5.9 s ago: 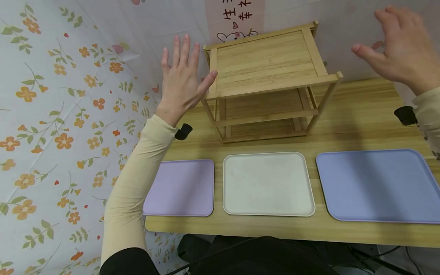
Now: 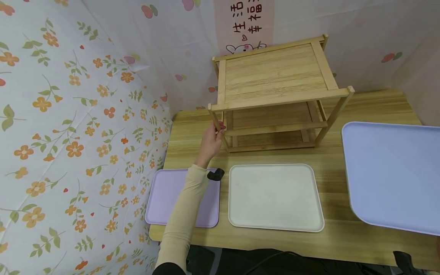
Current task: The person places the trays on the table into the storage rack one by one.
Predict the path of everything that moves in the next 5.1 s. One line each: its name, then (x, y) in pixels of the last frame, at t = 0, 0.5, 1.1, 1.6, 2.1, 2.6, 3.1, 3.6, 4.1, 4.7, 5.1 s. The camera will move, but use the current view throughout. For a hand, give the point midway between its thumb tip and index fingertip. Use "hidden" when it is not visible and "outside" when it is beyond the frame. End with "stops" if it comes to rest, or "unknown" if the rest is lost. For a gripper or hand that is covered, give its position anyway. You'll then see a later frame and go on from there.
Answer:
large blue tray: hidden hidden (332, 114) (299, 104) (281, 97) (279, 94) (279, 94) (278, 91) (276, 82) (275, 73) (274, 70)

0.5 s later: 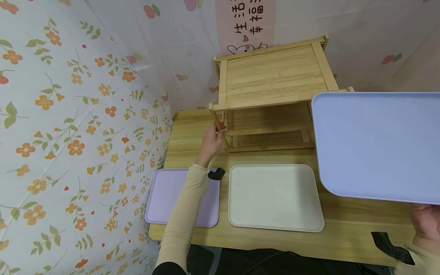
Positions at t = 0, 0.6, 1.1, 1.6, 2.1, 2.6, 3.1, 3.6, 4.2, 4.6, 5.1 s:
large blue tray: hidden (332, 114) (300, 105) (281, 98) (280, 94) (280, 94) (279, 92) (277, 83) (276, 74) stops

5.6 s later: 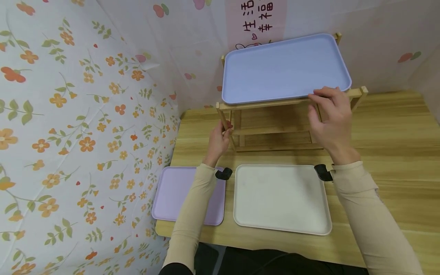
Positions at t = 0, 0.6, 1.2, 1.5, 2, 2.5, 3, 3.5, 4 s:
right hand: (314, 99) (356, 123) (331, 188) (328, 197) (328, 203) (329, 205) (329, 205) (327, 202) (327, 201)

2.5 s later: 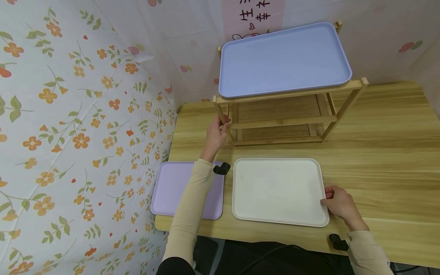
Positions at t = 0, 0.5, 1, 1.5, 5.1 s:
cream white tray: (279, 191) (279, 191) (280, 189) (280, 190) (289, 151)
right hand: (327, 198) (327, 197) (326, 194) (325, 194) (342, 167)

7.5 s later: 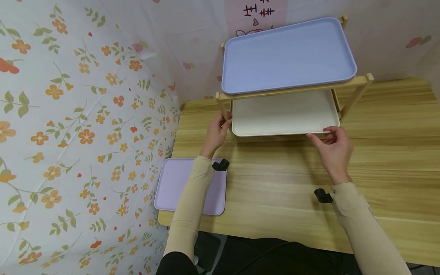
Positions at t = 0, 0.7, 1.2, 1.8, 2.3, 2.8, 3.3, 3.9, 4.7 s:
right hand: (319, 133) (315, 115) (316, 112) (316, 112) (320, 113) (296, 140) (250, 172) (227, 201) (234, 199)

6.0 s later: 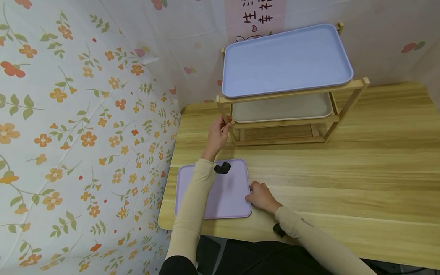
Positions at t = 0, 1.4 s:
small purple tray: (212, 190) (225, 189)

